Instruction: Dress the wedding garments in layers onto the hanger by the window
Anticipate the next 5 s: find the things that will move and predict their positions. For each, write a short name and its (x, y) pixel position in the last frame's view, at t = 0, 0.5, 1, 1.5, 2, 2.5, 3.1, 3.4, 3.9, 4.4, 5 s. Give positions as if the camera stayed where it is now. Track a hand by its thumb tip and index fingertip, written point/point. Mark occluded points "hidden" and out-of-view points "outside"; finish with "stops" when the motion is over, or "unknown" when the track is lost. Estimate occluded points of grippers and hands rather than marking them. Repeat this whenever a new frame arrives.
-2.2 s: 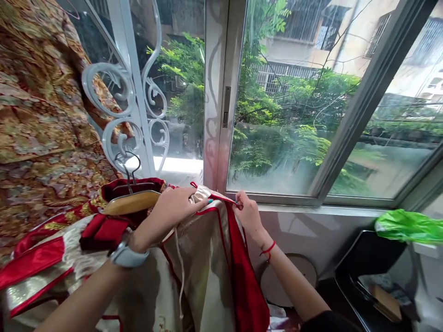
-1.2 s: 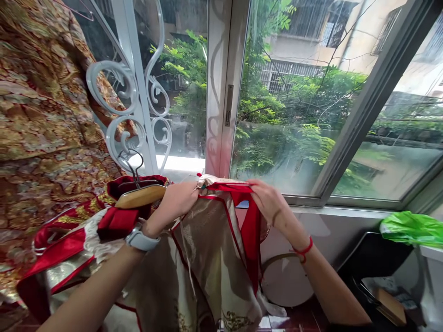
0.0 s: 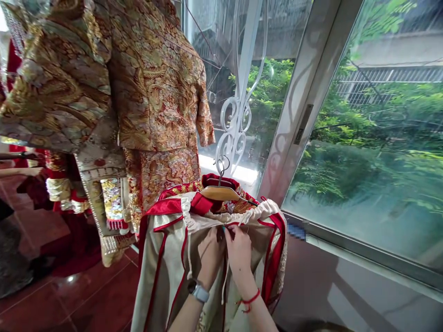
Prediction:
cream skirt with red trim and drawstring: (208, 272) (208, 267) (205, 264) (217, 269) (213, 275) (206, 274) (204, 268) (207, 259) (201, 255) (204, 273) (203, 280)
left hand: (223, 236)/(221, 228) (203, 235)/(205, 242) (195, 194)/(182, 193) (194, 193)/(185, 199) (192, 204)/(194, 206) (224, 210)/(226, 200) (252, 195)/(250, 190) (255, 193)/(255, 196) (234, 221)/(242, 210) (214, 244)/(216, 238) (225, 267)/(226, 273)
right hand: (225, 229)/(224, 233) (264, 198)/(270, 207) (272, 208)/(270, 212) (279, 192)/(273, 198) (271, 206)/(261, 204) (276, 225)/(264, 204) (291, 215)/(279, 201) (275, 211)/(264, 192) (248, 225)/(253, 207) (218, 246)/(217, 245) (223, 256)/(221, 255)

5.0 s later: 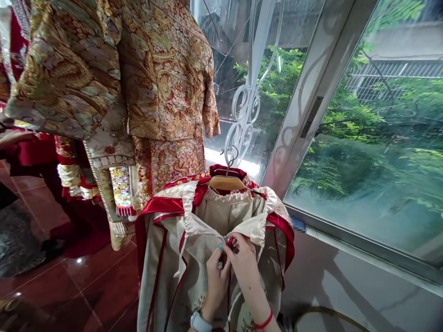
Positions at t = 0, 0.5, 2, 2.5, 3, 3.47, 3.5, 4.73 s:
cream skirt with red trim and drawstring: (211, 263) (211, 265) (205, 252) (211, 258) (214, 265) (214, 260) (216, 260) (207, 246)
left hand: (231, 252)/(233, 257) (228, 254)/(231, 252) (224, 221)/(226, 220) (219, 238)/(222, 237) (225, 241)/(232, 239) (205, 244)/(204, 251) (198, 241)/(196, 246) (202, 204)/(202, 215)
right hand: (230, 242)/(227, 241) (230, 242)/(225, 239) (231, 224)/(227, 217) (225, 235)/(223, 241) (228, 223)/(230, 230) (231, 233)/(232, 244) (237, 233)/(237, 243) (236, 202)/(240, 212)

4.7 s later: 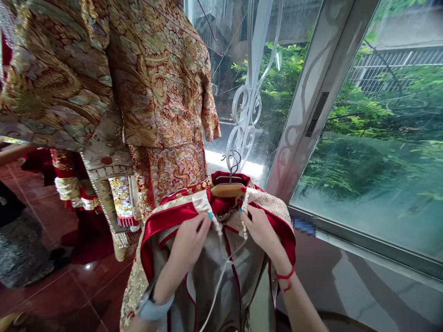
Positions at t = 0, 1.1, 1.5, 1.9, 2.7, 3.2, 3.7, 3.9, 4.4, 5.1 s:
cream skirt with red trim and drawstring: (211, 266) (205, 272) (206, 278) (212, 262) (213, 267) (211, 260) (222, 269) (219, 268) (210, 264) (214, 270)
wooden hanger: (229, 190) (234, 186) (229, 203) (236, 184) (223, 188) (225, 187) (228, 187) (229, 188) (228, 191) (228, 191)
left hand: (204, 217)/(205, 228) (139, 189)/(139, 191) (160, 211)/(155, 202) (163, 190)/(156, 183) (199, 197)/(197, 183) (217, 187)/(207, 189) (223, 188)/(209, 195) (221, 188)/(210, 192) (218, 248)/(215, 238) (226, 264)/(233, 250)
right hand: (241, 212)/(246, 223) (267, 210)/(263, 204) (267, 223)/(260, 218) (274, 206)/(270, 205) (272, 204)/(265, 198) (284, 239)/(288, 211) (305, 253)/(291, 225) (274, 256)/(265, 242) (231, 233)/(230, 229) (233, 252)/(229, 256)

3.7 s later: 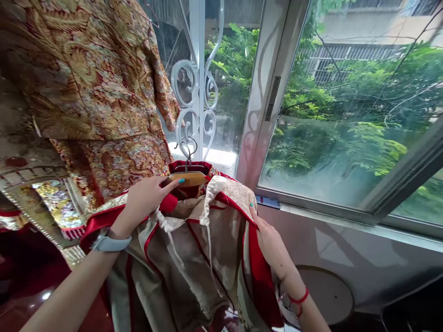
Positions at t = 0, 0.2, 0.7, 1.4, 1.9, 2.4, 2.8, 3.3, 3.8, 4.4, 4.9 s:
cream skirt with red trim and drawstring: (183, 258) (181, 258) (175, 256) (178, 261) (173, 268) (171, 262) (171, 261) (174, 270) (180, 274) (168, 274) (171, 270)
left hand: (181, 179)/(168, 188) (178, 179)/(169, 185) (183, 239)/(181, 231) (193, 252)/(199, 238) (188, 244)/(195, 230) (181, 245)/(187, 230) (176, 226)/(191, 228) (190, 281)/(204, 271) (187, 301)/(197, 308) unknown
right hand: (262, 226)/(250, 205) (231, 235)/(224, 223) (194, 223)/(193, 219) (196, 240)/(193, 244) (179, 221)/(182, 231) (195, 214)/(196, 218) (182, 256)/(186, 273) (192, 231)/(194, 251) (141, 222)/(153, 235) (177, 233)/(186, 235) (184, 178)/(178, 170)

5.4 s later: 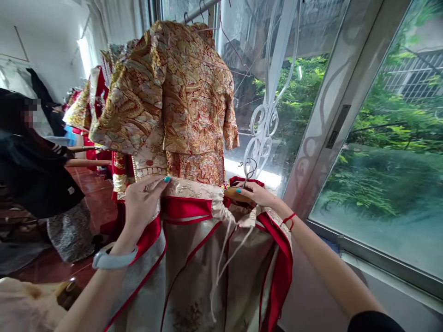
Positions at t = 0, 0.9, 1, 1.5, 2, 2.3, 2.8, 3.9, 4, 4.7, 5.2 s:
cream skirt with red trim and drawstring: (208, 260) (229, 257) (229, 258) (230, 266) (228, 259) (225, 253) (227, 259) (229, 253) (227, 247) (235, 248) (232, 245)
left hand: (167, 180)/(167, 178) (187, 210)/(183, 190) (195, 206)/(191, 187) (216, 197)/(217, 195) (215, 194)/(216, 188) (239, 226)/(236, 218) (229, 267)/(231, 271) (231, 195)/(228, 188) (231, 194)/(228, 188) (232, 193)/(229, 191) (229, 191)/(226, 185)
right hand: (235, 189)/(234, 192) (290, 210)/(287, 200) (290, 215)/(288, 202) (308, 203)/(299, 204) (287, 236)/(287, 218) (260, 217)/(256, 227) (240, 219)/(240, 233) (290, 209)/(284, 197) (285, 230)/(300, 206) (321, 227)/(310, 217) (299, 232)/(296, 225)

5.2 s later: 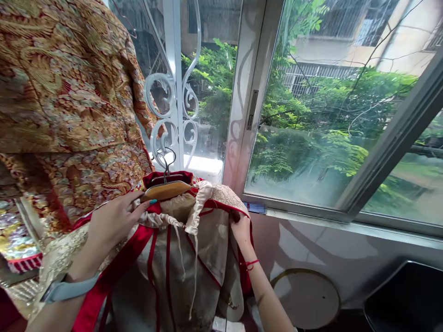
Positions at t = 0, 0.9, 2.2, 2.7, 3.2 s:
cream skirt with red trim and drawstring: (159, 263) (170, 267) (160, 273) (160, 266) (151, 279)
left hand: (144, 200)/(142, 193) (157, 198)/(149, 198) (157, 197)/(150, 201) (156, 197)/(148, 198) (152, 199)/(144, 197)
right hand: (232, 215)/(230, 209) (244, 230)/(243, 231) (225, 199)/(211, 190) (244, 202)/(233, 193) (239, 233)/(230, 216)

